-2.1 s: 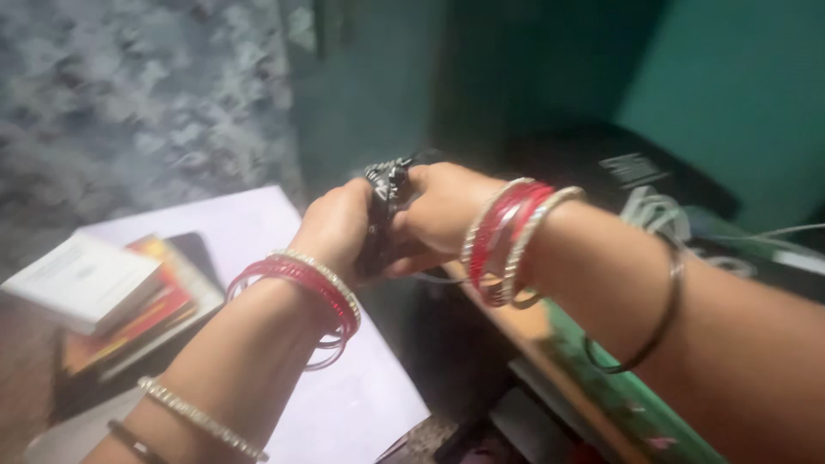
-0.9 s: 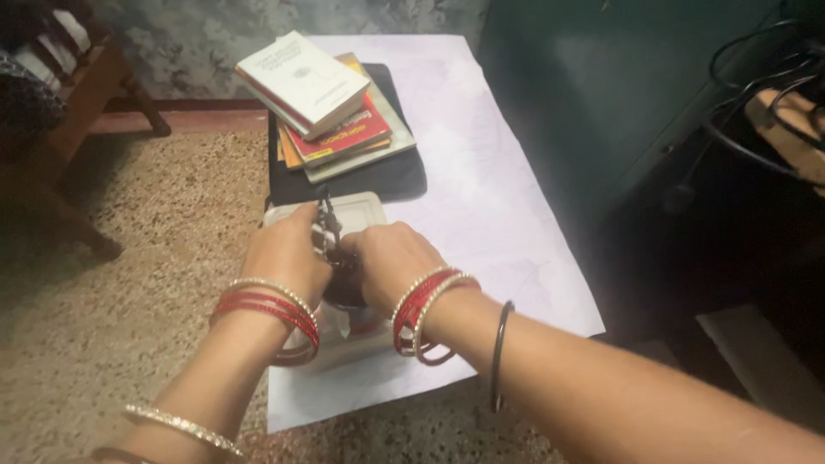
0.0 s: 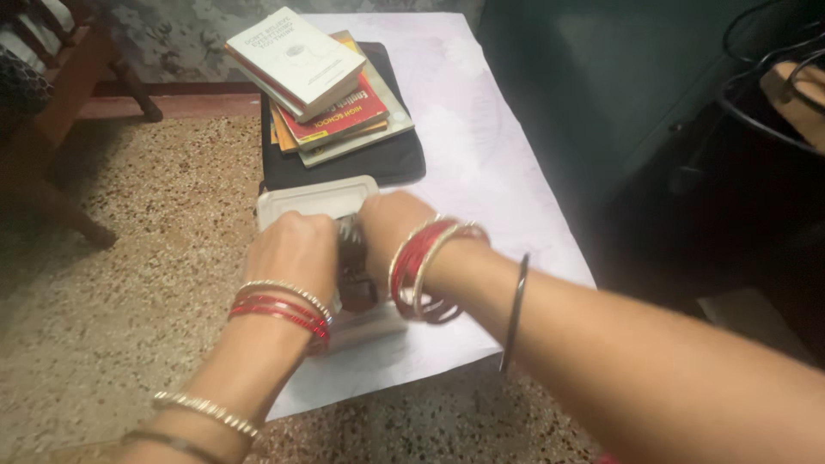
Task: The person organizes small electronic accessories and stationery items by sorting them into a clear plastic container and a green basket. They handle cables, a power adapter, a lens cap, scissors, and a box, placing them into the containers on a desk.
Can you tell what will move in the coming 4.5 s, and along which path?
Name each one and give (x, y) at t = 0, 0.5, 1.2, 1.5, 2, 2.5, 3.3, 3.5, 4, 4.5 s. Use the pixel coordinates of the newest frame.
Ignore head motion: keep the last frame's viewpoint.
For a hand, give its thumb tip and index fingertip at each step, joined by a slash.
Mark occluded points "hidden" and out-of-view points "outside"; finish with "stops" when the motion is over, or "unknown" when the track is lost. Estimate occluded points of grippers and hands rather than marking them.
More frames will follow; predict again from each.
bunch of small black and silver clips: (349, 241) (350, 248) (340, 243) (336, 217) (336, 261) (340, 251) hidden hidden hidden hidden
left hand: (326, 253)/(332, 242) (331, 239)/(333, 235) (347, 258)/(341, 251) (335, 242)/(323, 205) (323, 251)/(326, 253) (335, 319)/(329, 285) (442, 211)/(439, 115) (570, 150)/(597, 49) outside outside
right hand: (373, 271)/(369, 250) (348, 269)/(350, 234) (359, 269)/(352, 234) (345, 239)/(338, 192) (347, 311)/(356, 281) (372, 284)/(366, 275) (479, 175)/(472, 140) (619, 110)/(598, 79) outside outside

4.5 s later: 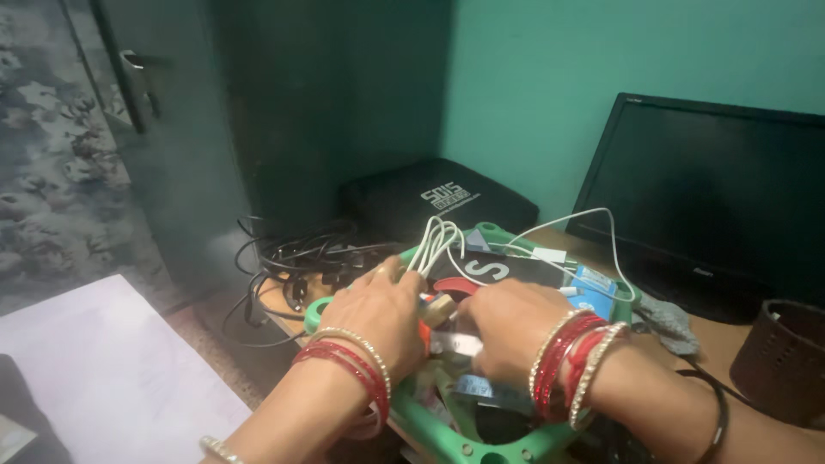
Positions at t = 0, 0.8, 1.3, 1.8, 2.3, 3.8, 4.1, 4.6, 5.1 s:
orange-handled scissors: (436, 340) (610, 204) outside outside outside outside stops
blue and white HP mouse box: (590, 295) (590, 295) (590, 295) (590, 295) (590, 295) (560, 397) (565, 337) (558, 278) (602, 274)
left hand: (419, 326)/(416, 284) (573, 198)/(540, 180) outside outside outside (532, 303)/(533, 286) (543, 257)/(533, 262) (587, 302)/(535, 209) (614, 247)/(592, 198)
right hand: (484, 357)/(467, 335) (679, 240)/(678, 235) outside outside outside (554, 422)/(528, 373) (557, 318)/(556, 295) (627, 218)/(627, 222) (637, 223)/(617, 214)

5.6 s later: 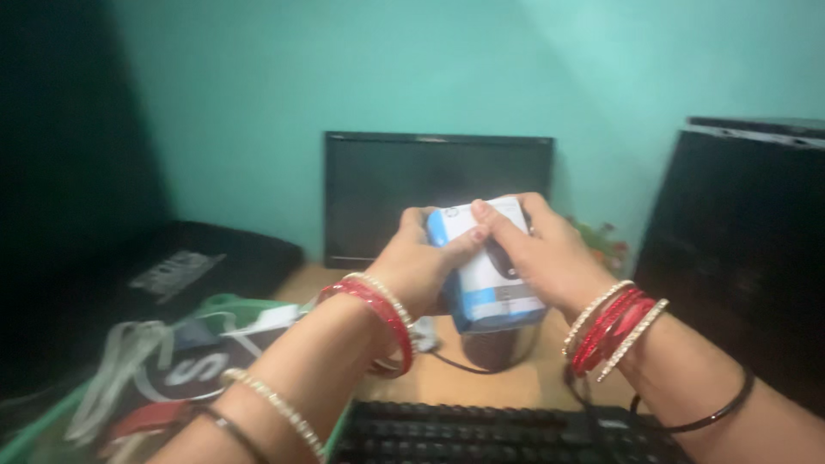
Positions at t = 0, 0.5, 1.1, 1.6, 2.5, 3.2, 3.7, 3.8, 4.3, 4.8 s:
blue and white HP mouse box: (487, 264) (618, 302) (631, 334) (596, 355) stops
black box with a letter S: (209, 366) hidden hidden hidden hidden (213, 378) (198, 397) (193, 389) (189, 282) (56, 340)
white power adapter with cable: (277, 317) (277, 317) (277, 317) (277, 317) (277, 317) (277, 317) (277, 317) (277, 317) (277, 317) (237, 347)
left hand: (481, 228)/(445, 216) (635, 262)/(585, 253) (641, 363)/(593, 293) (648, 327)/(616, 272) (328, 302)/(319, 270) (140, 442)/(149, 368) outside outside/(98, 449) (80, 321)/(70, 349) outside
right hand: (481, 207)/(490, 216) (621, 243)/(629, 261) (632, 289)/(655, 290) (635, 257)/(647, 238) (361, 304)/(369, 281) (202, 387)/(261, 304) (173, 435)/(220, 358) (157, 429)/(199, 342) (197, 237)/(212, 208) (207, 386)/(201, 360)

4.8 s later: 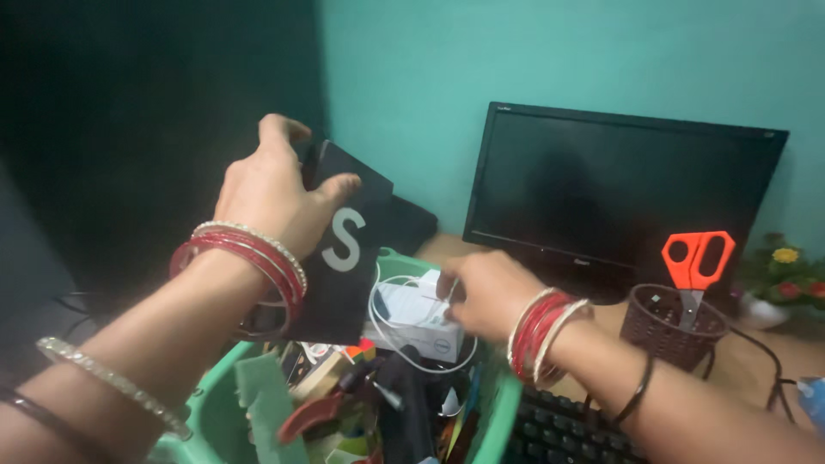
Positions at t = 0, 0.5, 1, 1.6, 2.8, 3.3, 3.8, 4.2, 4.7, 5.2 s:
black box with a letter S: (333, 242) (343, 254) (321, 260) (318, 272) (383, 272) (596, 242) outside outside outside outside
white Dell mouse box: (415, 322) (432, 313) (444, 259) (458, 273) (402, 191) (608, 151) outside outside outside outside
white power adapter with cable: (438, 286) (444, 314) stops
left hand: (356, 180)/(305, 137) (328, 177)/(300, 165) (304, 182)/(282, 168) (310, 196)/(294, 180) (316, 158)/(281, 166) (581, 89)/(501, 119) outside outside outside outside
right hand: (450, 312)/(442, 289) (474, 348)/(408, 269) (459, 202)/(461, 170) (439, 233)/(466, 216) (456, 186)/(427, 217) (670, 135)/(603, 174) outside outside outside outside

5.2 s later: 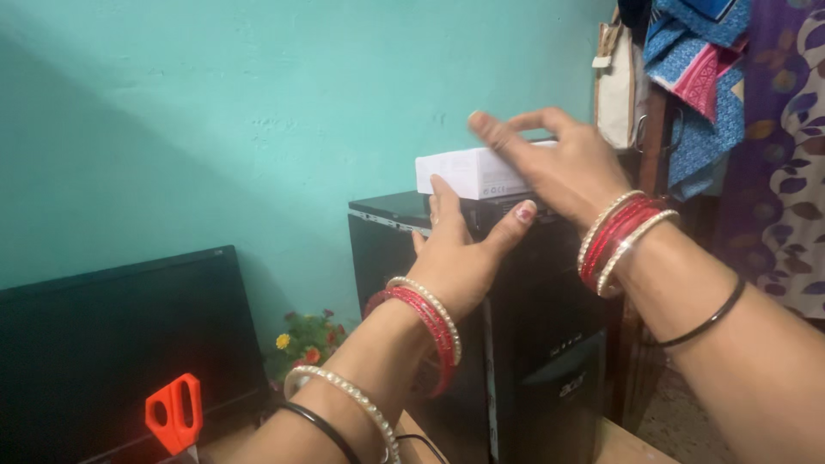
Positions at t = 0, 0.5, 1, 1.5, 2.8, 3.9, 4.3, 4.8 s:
black box with a letter S: (500, 210) (447, 220) (452, 221) (456, 221) (438, 214) hidden hidden hidden
white Dell mouse box: (477, 171) (446, 182) (453, 185) (390, 176) (405, 202) hidden hidden hidden
left hand: (532, 212)/(426, 180) (449, 167)/(405, 150) (482, 198)/(428, 170) (431, 183)/(358, 161) (389, 198)/(357, 177) outside outside outside
right hand: (483, 125)/(518, 141) (449, 212)/(479, 149) (430, 250)/(486, 147) (431, 237)/(491, 161) (415, 218)/(470, 153) outside outside outside

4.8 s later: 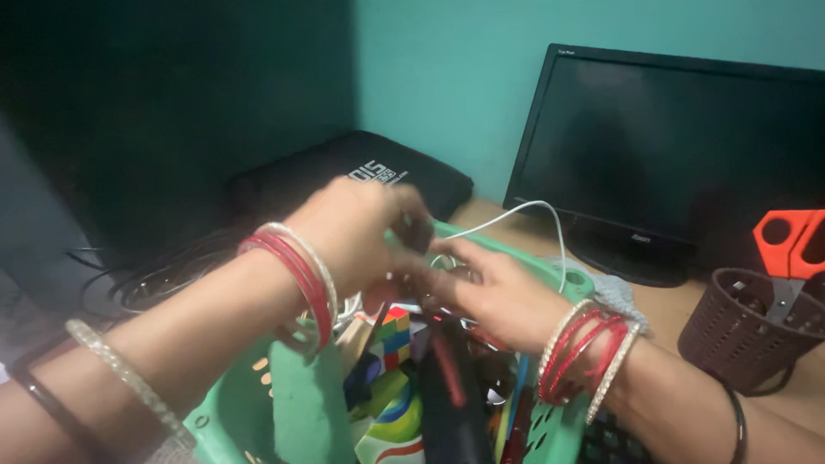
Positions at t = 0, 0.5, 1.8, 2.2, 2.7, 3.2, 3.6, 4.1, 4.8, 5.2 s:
red-handled pliers: (423, 294) (432, 249) (423, 375) (423, 375) (423, 375) (423, 375) (423, 375) hidden hidden hidden
cream stapler: (355, 342) (355, 342) (377, 318) (419, 253) (414, 193) (437, 203) (524, 193) (766, 209) outside (786, 251)
flat green plastic piece: (309, 400) (309, 400) (271, 399) (278, 439) (278, 439) (278, 439) hidden hidden hidden hidden
left hand: (438, 277)/(418, 234) (425, 230)/(400, 198) (246, 364)/(299, 345) (361, 291)/(360, 232) (401, 192)/(367, 160) (422, 153)/(391, 170) (536, 219)/(487, 192) (735, 293)/(688, 227) (780, 272)/(757, 237) (762, 273)/(741, 234)
right hand: (420, 278)/(419, 255) (447, 254)/(449, 214) (415, 326)/(411, 292) (459, 265)/(467, 244) (488, 205)/(462, 210) (453, 309)/(459, 172) (557, 247)/(556, 174) (774, 220)/(767, 172) (818, 221)/outside (780, 245)/(772, 249)

